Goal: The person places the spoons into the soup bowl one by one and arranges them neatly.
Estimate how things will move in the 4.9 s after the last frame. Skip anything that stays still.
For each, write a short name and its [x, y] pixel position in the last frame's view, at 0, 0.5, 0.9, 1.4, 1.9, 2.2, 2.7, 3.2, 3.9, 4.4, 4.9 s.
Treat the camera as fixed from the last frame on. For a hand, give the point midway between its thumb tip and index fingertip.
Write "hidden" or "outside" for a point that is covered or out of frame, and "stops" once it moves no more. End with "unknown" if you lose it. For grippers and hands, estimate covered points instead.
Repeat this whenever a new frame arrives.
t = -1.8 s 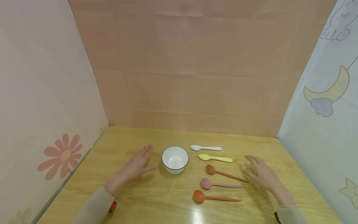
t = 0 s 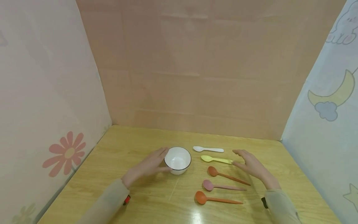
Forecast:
right hand: [237, 158] [234, 157] [232, 156] [230, 154] [228, 152] [227, 152] [224, 151] [222, 151] stops

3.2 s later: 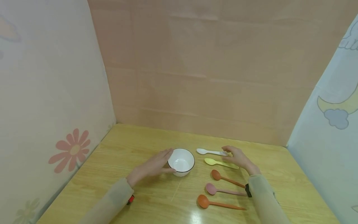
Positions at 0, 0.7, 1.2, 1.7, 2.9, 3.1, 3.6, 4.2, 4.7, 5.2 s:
white plastic spoon: [212, 152] [212, 152] [212, 152] [212, 152] [213, 151] [214, 150] [214, 149] [210, 147] [208, 147] [205, 147]

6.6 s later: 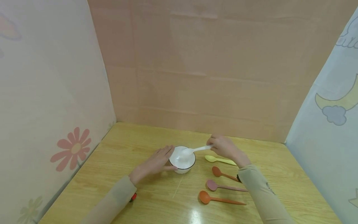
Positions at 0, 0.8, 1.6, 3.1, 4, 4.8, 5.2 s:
white plastic spoon: [197, 149] [193, 153] [190, 156] stops
right hand: [213, 149] [207, 152] [205, 154] [205, 155] [215, 153] [223, 157] [226, 159]

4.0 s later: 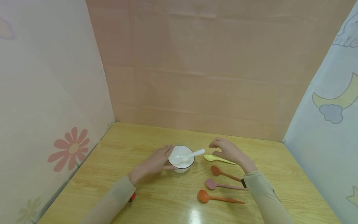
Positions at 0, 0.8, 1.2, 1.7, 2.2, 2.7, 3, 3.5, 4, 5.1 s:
right hand: [215, 152] [222, 156] [225, 158] [228, 159] [231, 160] [231, 162] stops

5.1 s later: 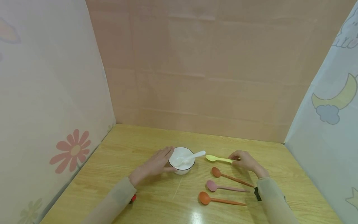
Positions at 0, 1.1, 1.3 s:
yellow plastic spoon: [222, 159] [222, 151] [222, 149]
right hand: [234, 163] [235, 155] [235, 153]

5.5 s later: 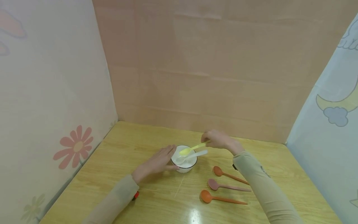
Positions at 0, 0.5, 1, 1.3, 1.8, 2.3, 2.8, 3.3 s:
yellow plastic spoon: [194, 147] [192, 150] [191, 152] stops
right hand: [207, 146] [205, 148] [204, 149] [203, 150] [200, 151] [200, 151] [202, 150] [207, 150]

